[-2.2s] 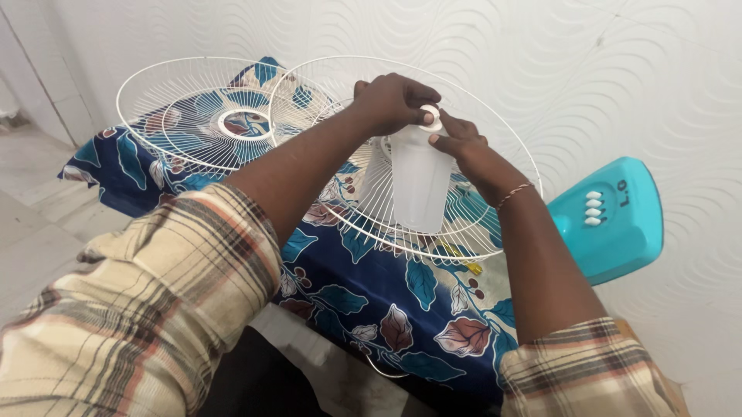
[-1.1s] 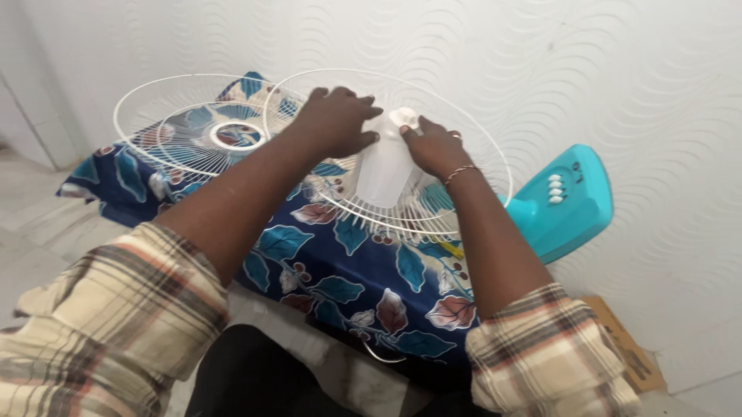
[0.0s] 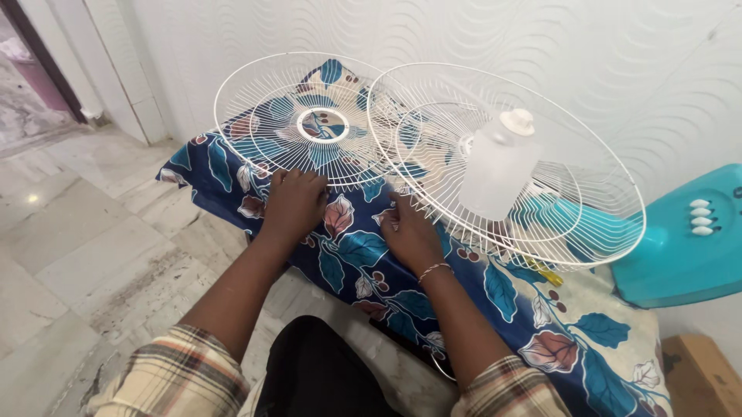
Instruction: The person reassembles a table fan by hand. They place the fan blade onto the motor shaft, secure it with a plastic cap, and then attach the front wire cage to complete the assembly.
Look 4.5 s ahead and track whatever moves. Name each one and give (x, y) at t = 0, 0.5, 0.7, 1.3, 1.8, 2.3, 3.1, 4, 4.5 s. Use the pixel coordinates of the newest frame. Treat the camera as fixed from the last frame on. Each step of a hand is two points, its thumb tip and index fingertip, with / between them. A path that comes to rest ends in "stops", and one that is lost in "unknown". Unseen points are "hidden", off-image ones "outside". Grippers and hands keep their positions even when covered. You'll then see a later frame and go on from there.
white wire front fan cage: (320, 123) (320, 124) (318, 128) (310, 143) (245, 135) (185, 89) (146, 102) (142, 83) (497, 53)
left hand: (323, 194)/(321, 191) (323, 194)/(320, 189) (318, 193)/(314, 190) (311, 211)/(302, 207) (265, 201)/(245, 197) (195, 159)/(172, 167) (1, 239)/(25, 244) (41, 205)/(44, 189) (318, 105)/(263, 59)
right hand: (385, 220)/(391, 199) (388, 211)/(386, 206) (389, 208)/(388, 205) (391, 206)/(390, 205) (390, 206)/(389, 206) (373, 210)/(371, 197) (327, 178)/(365, 153) (317, 124)/(428, 29) (658, 125)/outside

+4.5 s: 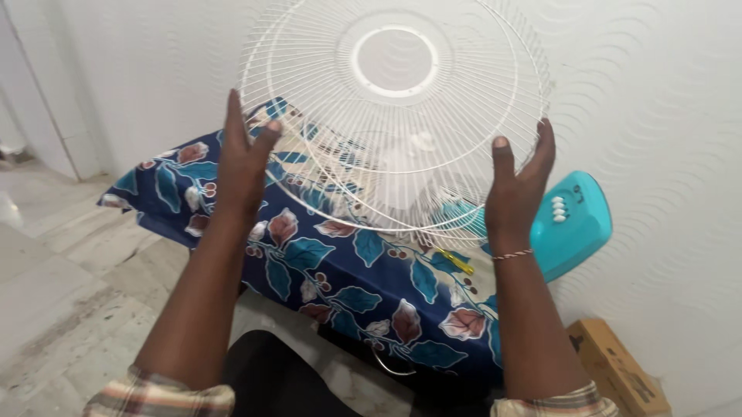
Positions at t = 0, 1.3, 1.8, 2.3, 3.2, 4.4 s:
white wire front fan cage: (394, 90) (419, 147) stops
left hand: (279, 121)/(233, 90) (349, 130)/(316, 101) (347, 130)/(319, 106) (344, 130)/(319, 106) (308, 124)/(303, 109) (322, 110)/(316, 104)
right hand: (499, 141)/(544, 123) (514, 187)/(525, 185) (512, 189)/(524, 186) (514, 190)/(526, 186) (539, 185)/(530, 180) (537, 171)/(502, 163)

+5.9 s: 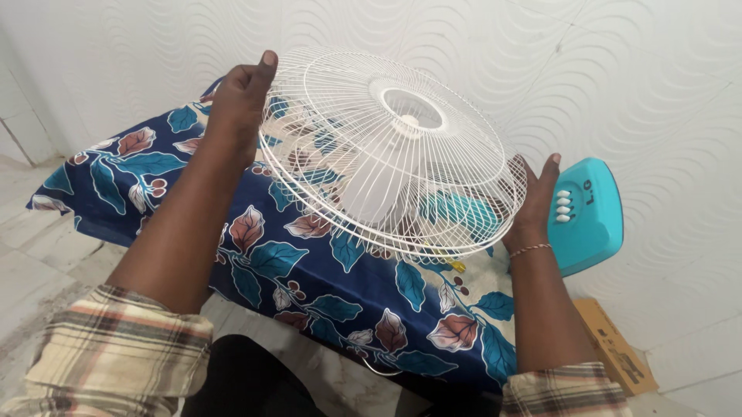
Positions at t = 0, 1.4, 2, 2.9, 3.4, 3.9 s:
white wire front fan cage: (399, 139) (398, 144) (408, 161) stops
left hand: (273, 60)/(276, 81) (242, 69)/(270, 82) (225, 56)/(257, 74) (458, 124)/(443, 53) (498, 133)/(479, 52) (461, 167)/(479, 88)
right hand: (557, 156)/(500, 147) (561, 169)/(515, 153) (576, 162)/(538, 159) (464, 158)/(511, 72) (488, 153)/(529, 70) (508, 142)/(570, 74)

